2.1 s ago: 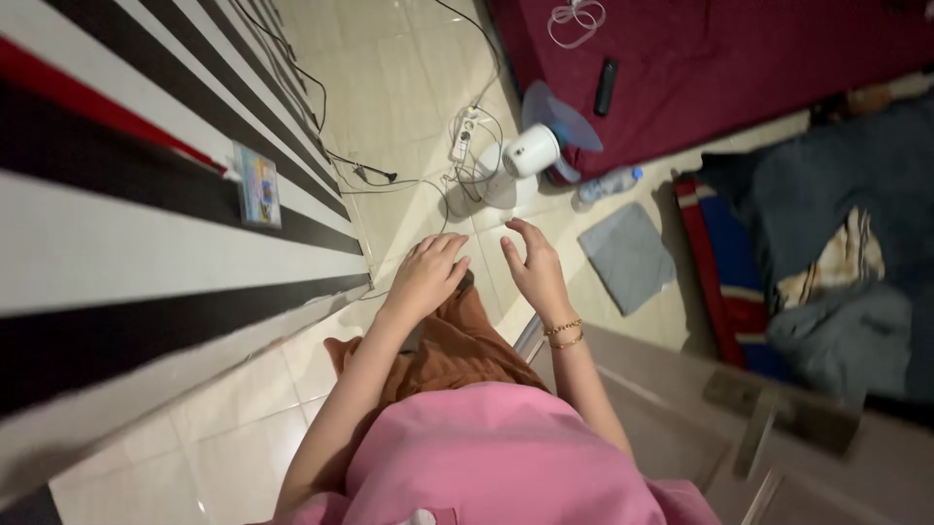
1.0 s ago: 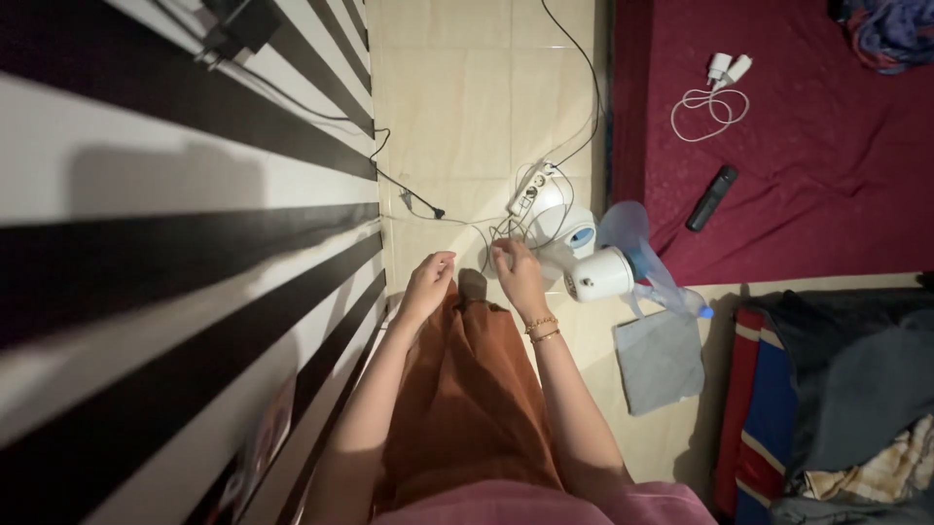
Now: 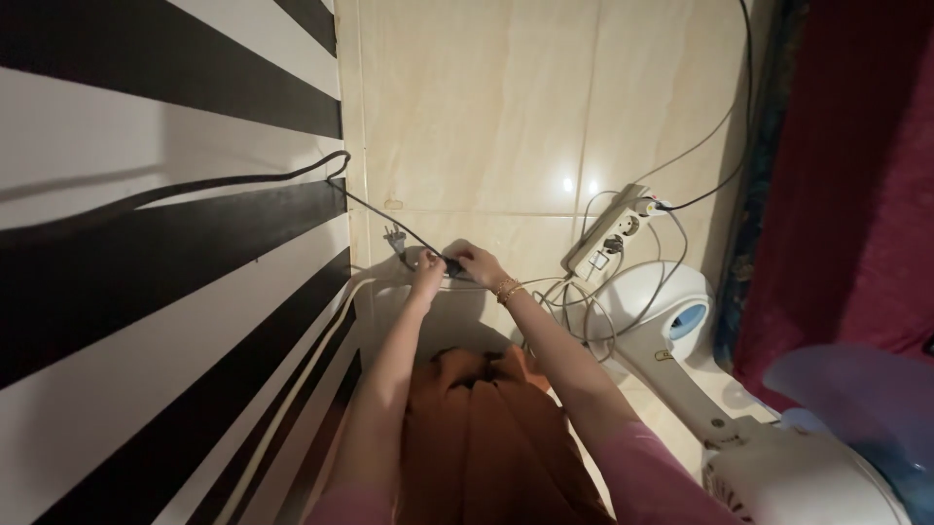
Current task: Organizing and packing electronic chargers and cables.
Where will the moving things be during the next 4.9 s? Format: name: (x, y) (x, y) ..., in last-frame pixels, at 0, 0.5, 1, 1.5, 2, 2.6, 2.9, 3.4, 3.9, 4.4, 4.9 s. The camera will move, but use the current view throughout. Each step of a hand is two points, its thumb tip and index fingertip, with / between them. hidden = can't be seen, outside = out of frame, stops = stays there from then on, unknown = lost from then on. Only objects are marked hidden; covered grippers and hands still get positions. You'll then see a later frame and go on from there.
black power cord with plug: (451, 265) (452, 284) (458, 426) hidden hidden hidden hidden hidden hidden hidden hidden
left hand: (442, 257)/(436, 248) (449, 265)/(440, 257) (458, 397)/(442, 374) unknown
right hand: (459, 258)/(456, 251) (456, 276)/(455, 271) (468, 420)/(462, 404) unknown

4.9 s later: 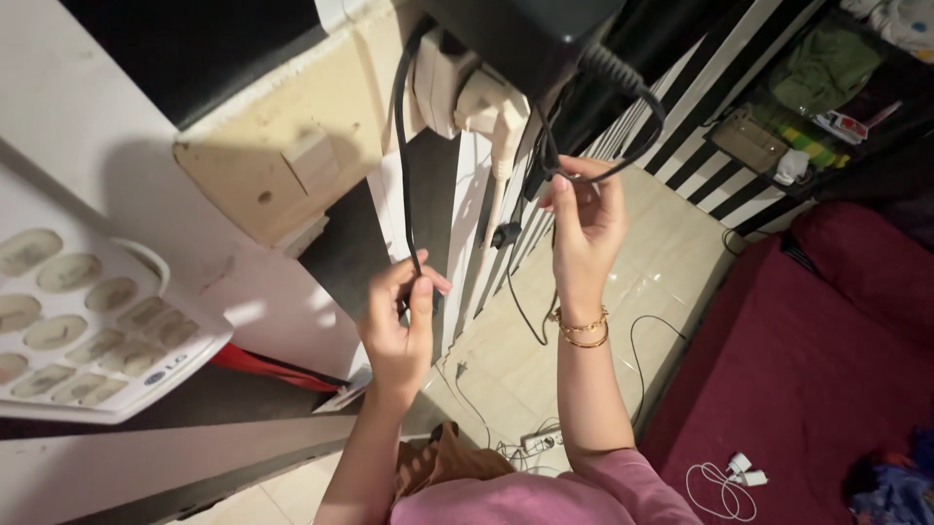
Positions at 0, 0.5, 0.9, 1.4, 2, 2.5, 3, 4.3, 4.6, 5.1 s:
black power cord with plug: (414, 284) (420, 295) (432, 317) (433, 324) (428, 336) (439, 328) stops
black power adapter with cable: (506, 233) (506, 233) (506, 233) (506, 233) (506, 233) (506, 233) (506, 233) (506, 247) (521, 262) (534, 284)
left hand: (424, 280)/(417, 258) (431, 292)/(425, 277) (442, 313)/(435, 303) (442, 322)/(440, 315) (436, 332)/(434, 327) (459, 356)/(446, 343) (561, 320)/(553, 267) (510, 281)/(495, 240) (516, 299)/(504, 259) (523, 304)/(512, 274)
right hand: (559, 179)/(565, 164) (539, 279)/(530, 269) (542, 239)/(532, 228) (517, 290)/(513, 280) (520, 260)/(510, 245) (534, 299)/(532, 280) (509, 323)/(523, 298) (497, 256)/(515, 239) (512, 272)/(530, 254) (528, 297)/(542, 269)

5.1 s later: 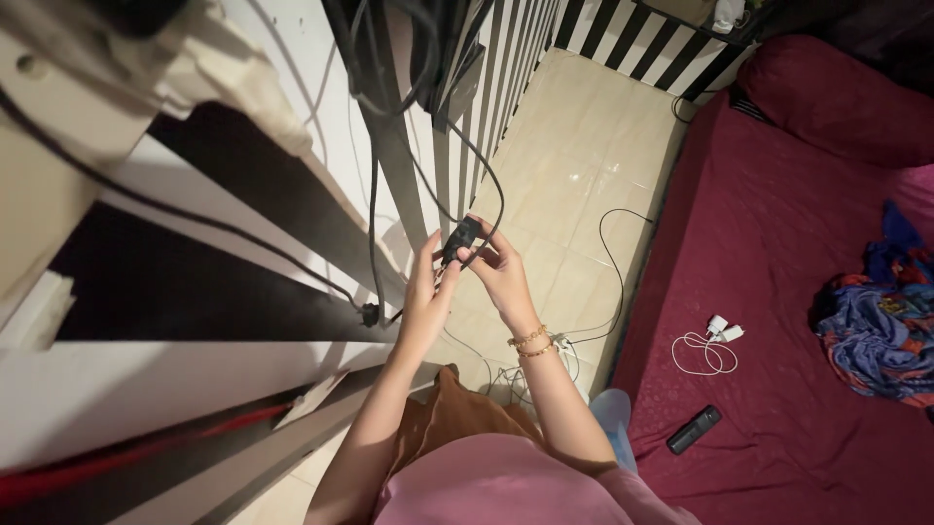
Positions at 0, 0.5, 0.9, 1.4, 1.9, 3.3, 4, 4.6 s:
black power adapter with cable: (463, 238) (465, 252) (485, 266) (510, 289) (479, 290) (258, 214) (319, 250) (288, 244)
left hand: (456, 264)/(438, 232) (470, 270)/(459, 237) (476, 284)/(478, 255) (484, 318)/(479, 277) (444, 326)/(428, 285) (325, 347)/(160, 298) (351, 336)/(228, 291) (382, 348)/(339, 312)
right hand: (460, 253)/(469, 217) (492, 262)/(483, 237) (511, 263)/(507, 236) (529, 286)/(521, 252) (515, 294)/(512, 232) (317, 222)/(321, 163) (349, 269)/(360, 222) (397, 303)/(395, 273)

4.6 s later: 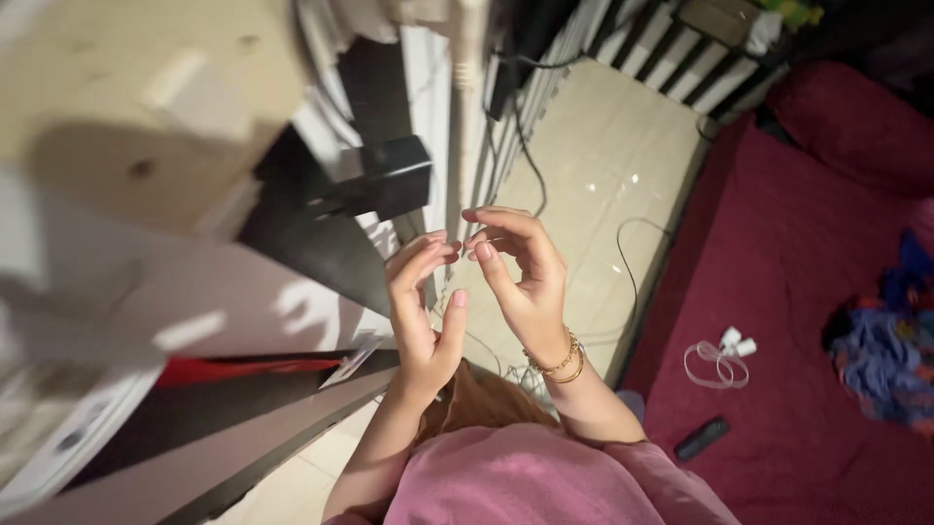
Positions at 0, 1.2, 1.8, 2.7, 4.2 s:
left hand: (458, 288)/(430, 245) (648, 228)/(658, 231) (780, 132)/(787, 137) outside (789, 315)/(784, 319)
right hand: (479, 245)/(481, 215) (726, 248)/(725, 237) (834, 154)/(831, 146) outside (781, 362)/(779, 358)

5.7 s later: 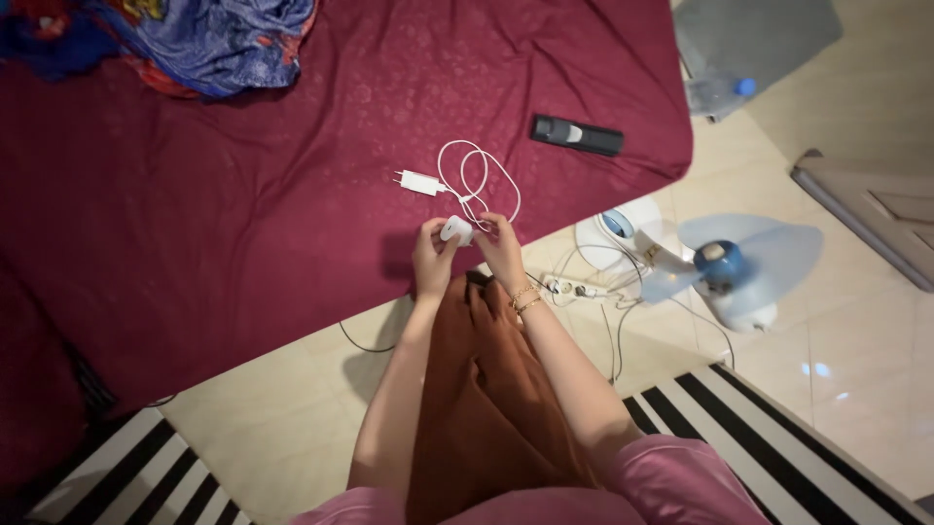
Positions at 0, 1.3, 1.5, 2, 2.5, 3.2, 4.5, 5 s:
white charger block without cable: (457, 230) outside outside outside outside outside outside outside
left hand: (456, 233)/(445, 221) outside outside outside outside outside outside outside
right hand: (477, 232)/(482, 214) outside outside outside outside outside outside outside

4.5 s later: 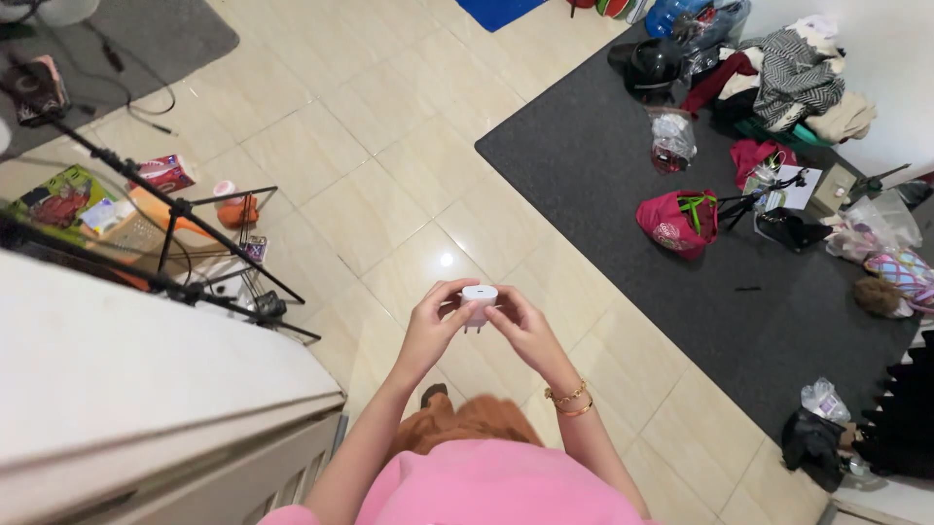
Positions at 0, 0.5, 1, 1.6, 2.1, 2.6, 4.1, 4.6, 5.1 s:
white charger block without cable: (479, 302) (486, 148) (489, 21) outside outside outside outside outside outside
left hand: (475, 304)/(477, 285) (482, 146)/(482, 136) (488, 14)/(484, 8) outside outside outside outside outside outside
right hand: (489, 310)/(484, 293) (494, 152)/(485, 150) (497, 23)/(489, 26) outside outside outside outside outside outside

